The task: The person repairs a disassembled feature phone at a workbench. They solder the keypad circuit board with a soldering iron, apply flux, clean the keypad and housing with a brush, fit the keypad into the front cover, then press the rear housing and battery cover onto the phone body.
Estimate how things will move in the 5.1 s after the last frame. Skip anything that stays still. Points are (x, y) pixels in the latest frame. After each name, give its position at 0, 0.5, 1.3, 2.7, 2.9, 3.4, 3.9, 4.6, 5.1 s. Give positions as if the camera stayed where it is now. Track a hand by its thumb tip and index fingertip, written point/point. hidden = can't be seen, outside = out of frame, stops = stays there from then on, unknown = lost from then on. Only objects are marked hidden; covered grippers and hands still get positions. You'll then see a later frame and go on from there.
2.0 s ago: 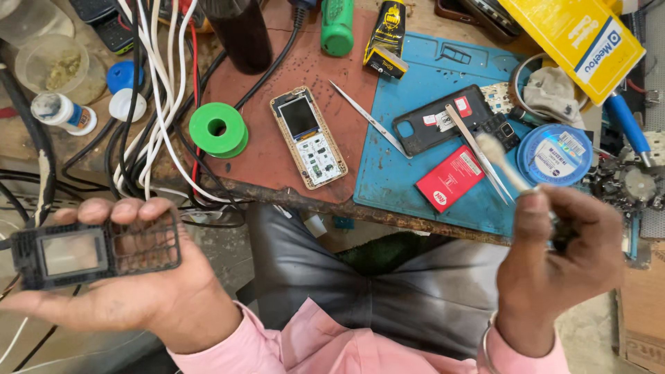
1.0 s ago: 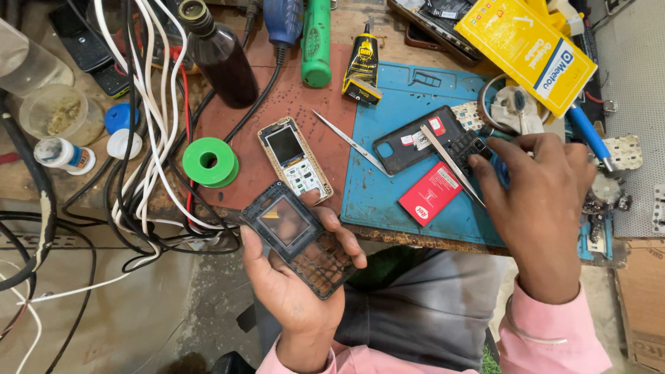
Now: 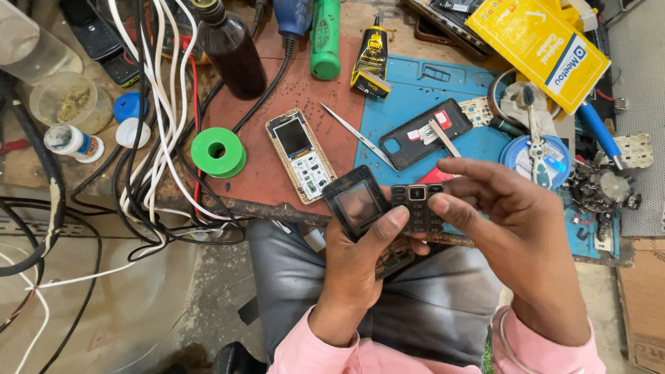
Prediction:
black phone front cover: (372, 222) (301, 230) (335, 231) (350, 190) (380, 163) (377, 149) stops
black rubber keypad with grey back: (418, 208) (549, 261) (406, 266) (474, 205) (485, 209) (432, 225) (286, 195) (305, 202) (309, 204)
left hand: (398, 211)/(400, 196) (307, 214)/(317, 199) (273, 228)/(343, 194) (362, 190)/(346, 157) (387, 162)/(334, 112) (405, 225)/(391, 186) (275, 210)/(259, 183) (294, 220)/(276, 194) (298, 223)/(282, 197)
right hand: (442, 207)/(440, 176) (523, 249)/(552, 255) (429, 289)/(433, 283) (501, 218)/(510, 203) (511, 221)/(521, 205) (458, 244)/(469, 220) (510, 231)/(535, 100) (504, 221)/(525, 112) (507, 215)/(524, 121)

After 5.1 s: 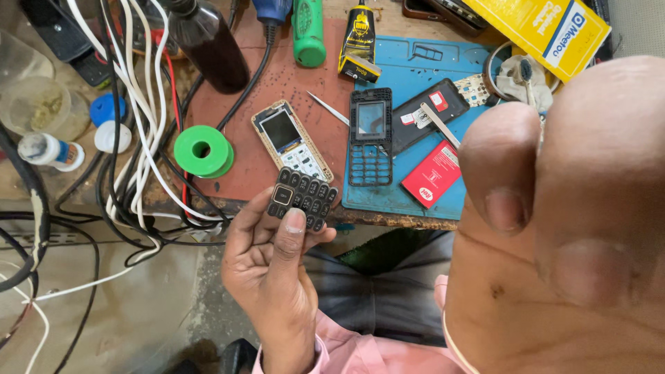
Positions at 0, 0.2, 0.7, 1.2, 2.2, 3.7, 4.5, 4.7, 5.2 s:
black phone front cover: (370, 137) (370, 137) (370, 137) (370, 137) (370, 137) (370, 137) (375, 123) (377, 131) (406, 233)
white toothbrush: (531, 99) (531, 99) (531, 112) (566, 107) (369, 233) (563, 116) (525, 158) stops
black rubber keypad with grey back: (302, 199) (315, 202) (315, 215) (326, 212) (359, 225) (340, 228) (523, 236) (512, 255) (530, 253)
left hand: (293, 219)/(275, 194) (303, 217)/(286, 195) (295, 220)/(300, 203) (288, 203)/(336, 165) (278, 187)/(350, 176) (322, 215)/(344, 201) (400, 143)/(348, 106) (395, 147)/(341, 100) (430, 261)/(375, 178)
right hand: (511, 203)/(525, 99) (514, 222)/(526, 132) (510, 129)/(543, 105) (555, 145)/(558, 134) (392, 276)/(370, 245) (585, 155)/(605, 132) (525, 262)/(530, 240) (535, 275)/(529, 260) (546, 267)/(543, 253)

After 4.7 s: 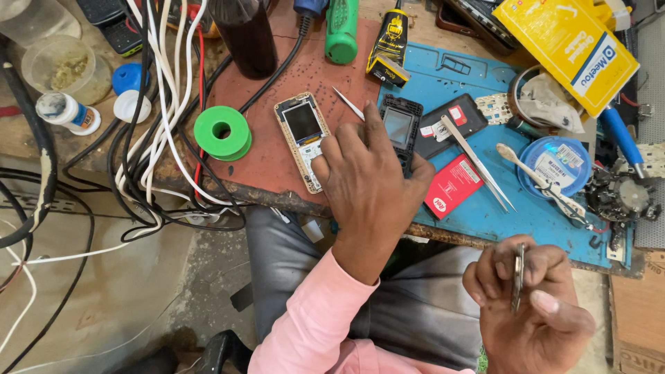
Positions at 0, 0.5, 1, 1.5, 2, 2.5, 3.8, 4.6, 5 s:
black phone front cover: (399, 138) (418, 243) (389, 236) (402, 243) (383, 219) (367, 213) (399, 212) (427, 223) (432, 226)
black rubber keypad with grey back: (517, 278) (538, 278) (568, 271) (402, 338) (500, 249) (384, 250) (409, 245) (425, 254) (428, 259)
left hand: (414, 157)/(367, 103) (438, 274)/(394, 184) (423, 262)/(373, 201) (421, 273)/(379, 202) (388, 240)/(365, 176) (300, 233)/(355, 178) (392, 256)/(390, 209) (357, 204)/(301, 153) (339, 143)/(269, 94)
right hand: (539, 302)/(534, 286) (553, 294)/(551, 281) (563, 281)/(586, 285) (424, 324)/(422, 326) (512, 265)/(543, 237) (409, 268)/(421, 243) (452, 234)/(425, 224) (467, 241)/(425, 204) (476, 244)/(430, 201)

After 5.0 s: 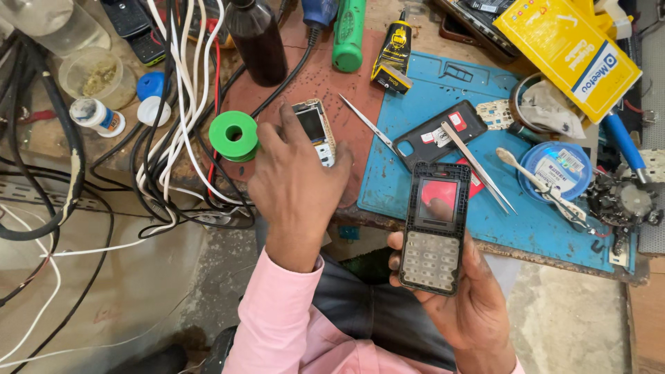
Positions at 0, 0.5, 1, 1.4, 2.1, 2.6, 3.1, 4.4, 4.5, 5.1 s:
black phone front cover: (434, 229) (412, 227) (393, 229) (376, 230) (358, 225) (356, 229) (361, 252) (319, 207) (308, 204) (302, 211)
black rubber keypad with grey back: (430, 261) (408, 258) (391, 260) (371, 259) (364, 256) (358, 253) hidden hidden hidden hidden
gold phone body: (320, 142) (305, 205) (319, 225) (321, 220) (340, 227) (338, 222) (366, 239) (312, 192) (302, 194) (301, 200)
left hand: (345, 148)/(279, 101) (335, 219)/(295, 157) (291, 220)/(306, 184) (298, 222)/(308, 184) (333, 237)/(330, 191) (336, 235)/(336, 193) (314, 243)/(336, 222) (211, 168)/(268, 181) (178, 169)/(250, 184) (157, 175)/(234, 191)
right hand: (477, 247)/(433, 205) (453, 243)/(413, 204) (427, 243)/(395, 204) (398, 248)/(386, 207) (361, 258)/(367, 206) (342, 280)/(364, 218) (373, 264)/(384, 232) (341, 210)/(341, 176) (350, 212)/(346, 179) (360, 223)/(352, 184)

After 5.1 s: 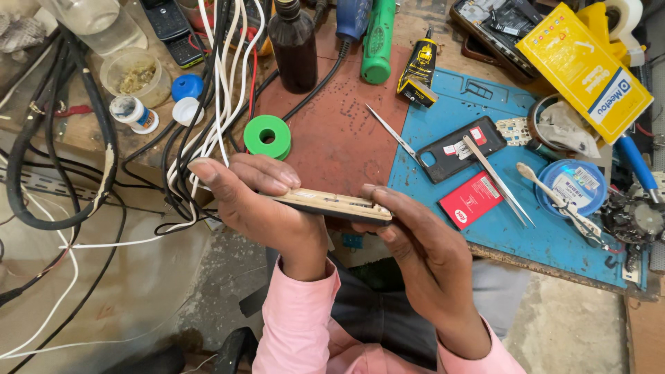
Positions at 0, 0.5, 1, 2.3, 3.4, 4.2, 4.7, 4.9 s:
black phone front cover: (332, 214) (373, 248) (365, 252) hidden hidden hidden hidden hidden
gold phone body: (332, 204) (363, 219) (361, 219) (377, 214) (350, 159) (371, 166) (376, 169) (376, 171)
small white and red SIM card: (450, 150) (450, 150) (450, 150) (450, 150) hidden (359, 180) (363, 183) (363, 186)
left hand: (201, 173)/(267, 192) (346, 205)/(348, 219) (275, 201)/(334, 214) (347, 202)/(373, 191) (310, 162)/(350, 141) (355, 193)/(361, 141) stops
right hand: (386, 228)/(379, 191) (391, 249)/(391, 218) (385, 248)/(384, 213) (408, 218)/(411, 200) (449, 154)/(461, 147) (372, 178)/(381, 154) (372, 178)/(423, 119) (370, 180)/(421, 121)

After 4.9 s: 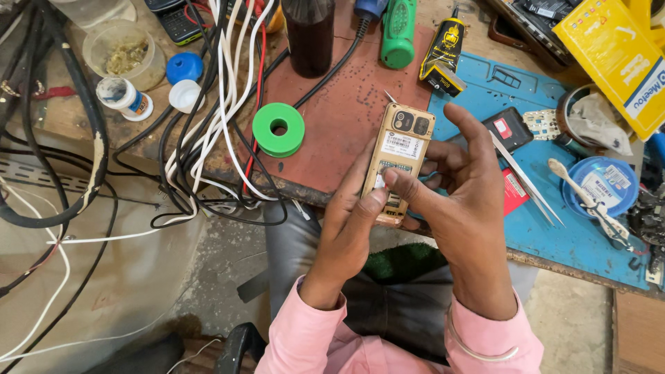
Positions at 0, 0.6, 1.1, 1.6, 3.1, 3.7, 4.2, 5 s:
small white and red SIM card: (380, 181) (381, 183) (380, 182) (379, 180) (374, 173) stops
left hand: (376, 187)/(383, 133) (380, 186)/(387, 136) (377, 183)/(388, 137) (376, 182)/(388, 140) (353, 193)/(368, 140) (356, 195)/(369, 141) (355, 194)/(368, 141) (353, 194)/(363, 139)
right hand: (390, 175)/(445, 111) (387, 178)/(437, 112) (390, 176)/(430, 116) (401, 175)/(433, 116) (375, 181)/(454, 120) (378, 181)/(460, 132) (374, 184)/(462, 123) (371, 185)/(465, 115)

